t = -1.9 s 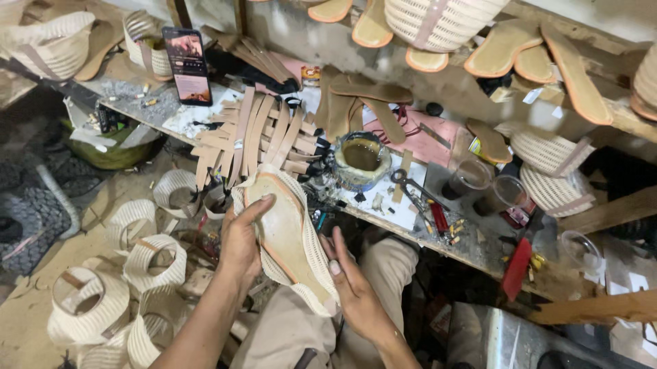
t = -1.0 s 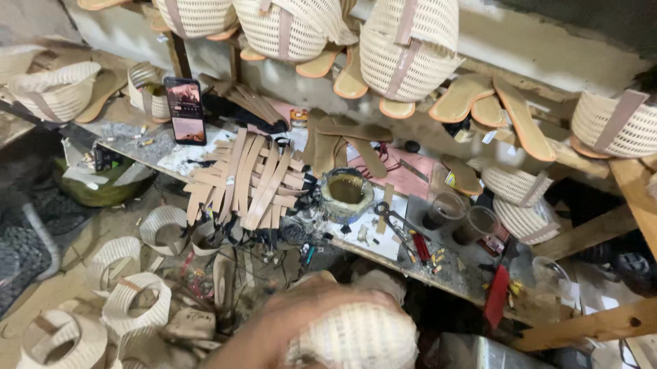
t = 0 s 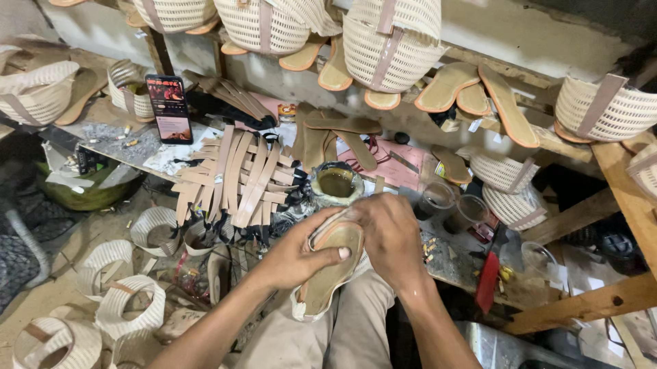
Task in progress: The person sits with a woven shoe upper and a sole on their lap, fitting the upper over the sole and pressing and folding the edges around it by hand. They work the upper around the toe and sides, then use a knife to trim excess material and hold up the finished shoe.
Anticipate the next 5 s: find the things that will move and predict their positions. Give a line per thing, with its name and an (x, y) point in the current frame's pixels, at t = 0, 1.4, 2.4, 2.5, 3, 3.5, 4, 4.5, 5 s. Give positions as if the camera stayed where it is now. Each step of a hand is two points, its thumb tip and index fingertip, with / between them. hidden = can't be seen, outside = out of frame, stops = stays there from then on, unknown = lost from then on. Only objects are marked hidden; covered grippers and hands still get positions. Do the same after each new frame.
shoe with cream woven upper and tan sole: (328, 264) (322, 256) (325, 277) (328, 278) (314, 275) (316, 249) (327, 264) (309, 254) (313, 258)
black metal pincers: hidden (368, 235) (359, 254) (361, 257) (335, 270) (393, 211) (395, 218) stops
dark-headed cobbler's hammer: outside outside outside outside outside outside outside outside (459, 334)
left hand: (345, 256)/(348, 212) (333, 239)/(337, 196) (336, 265)/(348, 224) (338, 268)/(351, 228) (323, 243)/(336, 235) (317, 201)/(309, 190) (322, 234)/(321, 213) (325, 242)/(319, 206) (326, 253)/(325, 228)
right hand: (361, 216)/(357, 207) (365, 255)/(362, 260) (365, 282)/(373, 268) (363, 285)/(374, 288) (341, 303)/(346, 269) (388, 226)/(400, 211) (333, 232)/(349, 193) (296, 365)/(295, 342) (407, 318)/(417, 297)

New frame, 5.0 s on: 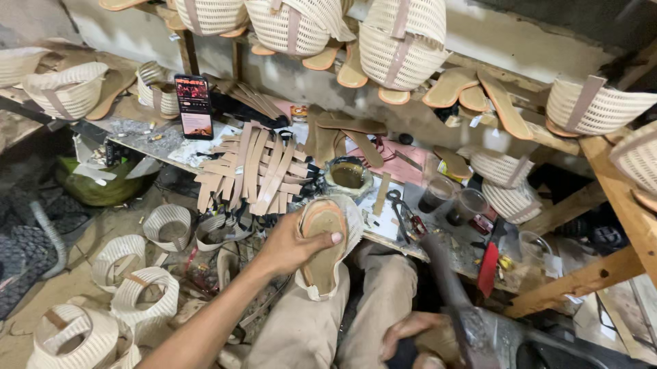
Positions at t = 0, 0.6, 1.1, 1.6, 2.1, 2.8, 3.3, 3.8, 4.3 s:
shoe with cream woven upper and tan sole: (325, 246) (341, 257) (335, 253) (343, 257) (325, 244) (323, 245) (378, 328) outside (396, 342)
dark-headed cobbler's hammer: (462, 313) (300, 339) (300, 339) (300, 339) (300, 339) (346, 302) hidden hidden hidden
left hand: (338, 240)/(336, 218) (357, 256)/(359, 216) (352, 262)/(357, 211) (344, 239)/(347, 220) (330, 223)/(331, 198) (332, 244)/(327, 209) (386, 290)/(419, 282) (460, 364)/(470, 365) (384, 299)/(394, 290)
right hand: (412, 306)/(421, 287) (367, 240)/(363, 215) (357, 264)/(353, 237) (361, 243)/(385, 218) outside/(288, 365) (344, 322)/(351, 296) outside outside outside/(443, 364)

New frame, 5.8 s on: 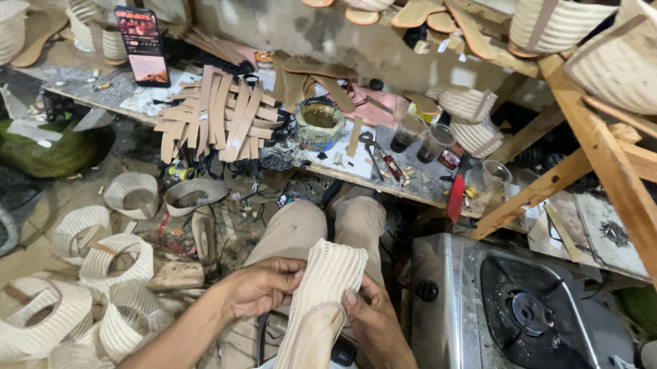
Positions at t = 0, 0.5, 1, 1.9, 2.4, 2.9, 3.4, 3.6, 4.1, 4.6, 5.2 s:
shoe with cream woven upper and tan sole: (321, 307) (331, 294) (339, 229) (328, 242) (304, 205) (309, 214) (310, 213) (309, 212) (307, 212) (319, 221) (325, 224)
black metal pincers: (373, 152) (373, 152) (373, 152) (373, 152) (373, 152) (373, 152) (373, 152) (369, 144) (386, 144) (332, 226) (321, 228)
dark-headed cobbler's hammer: (262, 338) hidden hidden (341, 293) (286, 321) stops
left hand: (298, 279)/(316, 277) (335, 277)/(354, 254) (350, 238)/(361, 201) (316, 253)/(335, 214) (294, 242)/(284, 191) (294, 261)/(287, 207) (293, 244)/(280, 211) (287, 241)/(276, 214) (276, 235)/(276, 209) (300, 216)/(308, 201) (297, 224)/(308, 202)
right hand: (349, 294)/(337, 269) (366, 283)/(384, 250) (295, 323)/(291, 295) (328, 314)/(331, 286) (339, 241)/(342, 221) (302, 252)/(305, 243) (360, 190)/(357, 180) (365, 153)/(377, 146) (383, 137)/(398, 129) (353, 234)/(346, 229) (343, 237)/(336, 224)

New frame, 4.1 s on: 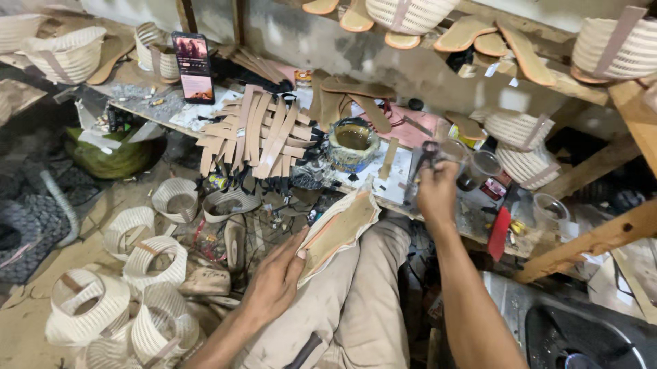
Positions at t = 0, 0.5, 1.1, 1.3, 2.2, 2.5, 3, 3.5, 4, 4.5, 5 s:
shoe with cream woven upper and tan sole: (335, 234) (346, 244) (352, 248) (359, 250) (328, 237) (329, 235) (319, 238) (308, 247) (336, 261) (328, 254) (304, 250)
black metal pincers: (423, 167) (359, 250) (348, 253) (350, 254) (403, 169) (405, 175) stops
left hand: (301, 254)/(303, 228) (326, 238)/(336, 222) (323, 246)/(336, 223) (333, 258)/(345, 234) (311, 268)/(303, 232) (312, 257)/(306, 221) (299, 261)/(301, 240) (291, 228)/(298, 215) (335, 253)/(342, 222) (335, 254)/(337, 216) (321, 215)/(321, 216)
right hand: (420, 160)/(437, 152) (381, 260)/(374, 254) (370, 263)/(364, 248) (369, 271)/(368, 264) (390, 173)/(410, 160) (369, 205)/(374, 182) (324, 248)/(311, 237) (337, 257)/(335, 253) (336, 274)/(336, 278) (328, 268)/(347, 268) (345, 235)/(335, 193)

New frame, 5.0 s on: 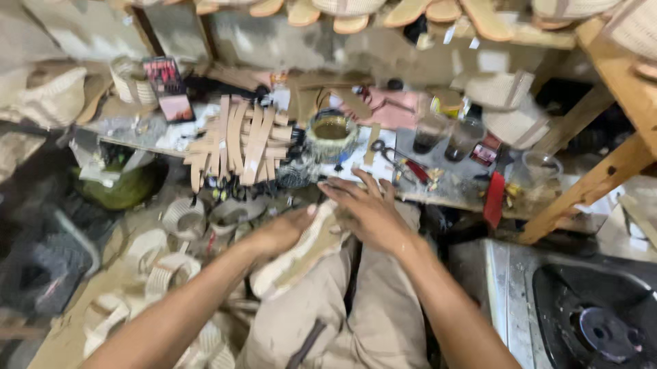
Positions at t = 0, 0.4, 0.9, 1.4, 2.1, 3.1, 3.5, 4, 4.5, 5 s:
shoe with cream woven upper and tan sole: (304, 248) (302, 252) (315, 259) (308, 257) (314, 255) (329, 262) (317, 262) (352, 248) stops
left hand: (314, 211)/(317, 212) (313, 220)/(316, 212) (329, 246)/(331, 217) (322, 253)/(323, 213) (334, 227)/(327, 211) (344, 261)/(348, 234) (287, 294)/(307, 241) (335, 246)/(333, 209) (332, 254)/(331, 241) (330, 247)/(318, 213)
right hand: (340, 226)/(323, 188) (334, 239)/(314, 200) (332, 231)/(325, 217) (339, 232)/(318, 211) (354, 226)/(352, 187) (361, 252)/(351, 233) (354, 258)/(341, 235) (363, 266)/(363, 237) (349, 268)/(354, 250) (347, 256)/(370, 232)

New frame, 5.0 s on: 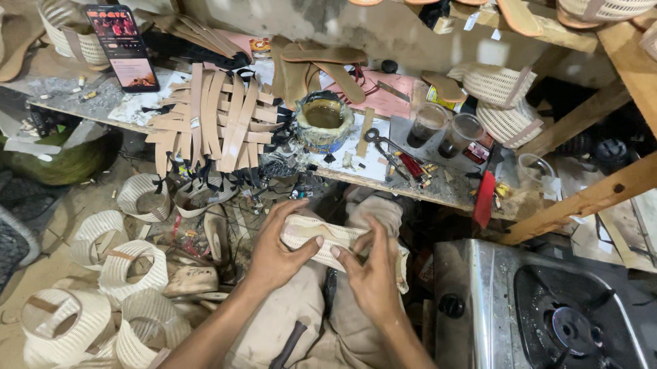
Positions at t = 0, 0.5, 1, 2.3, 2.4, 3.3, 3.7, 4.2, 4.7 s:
shoe with cream woven upper and tan sole: (337, 246) (337, 250) (342, 252) (338, 265) (337, 264) (337, 269) (334, 263) (327, 258) (334, 260)
left hand: (316, 241)/(305, 204) (313, 240)/(298, 198) (327, 256)/(325, 214) (312, 280)/(320, 239) (312, 281)/(320, 242) (312, 282)/(313, 238) (312, 263)/(313, 234) (305, 250)/(303, 228) (315, 279)/(309, 236)
right hand: (334, 251)/(358, 225) (326, 249)/(335, 226) (344, 272)/(350, 241) (336, 262)/(333, 247) (338, 266)/(333, 248) (329, 252)/(325, 238) (339, 279)/(340, 230) (318, 264)/(321, 231) (331, 263)/(330, 243)

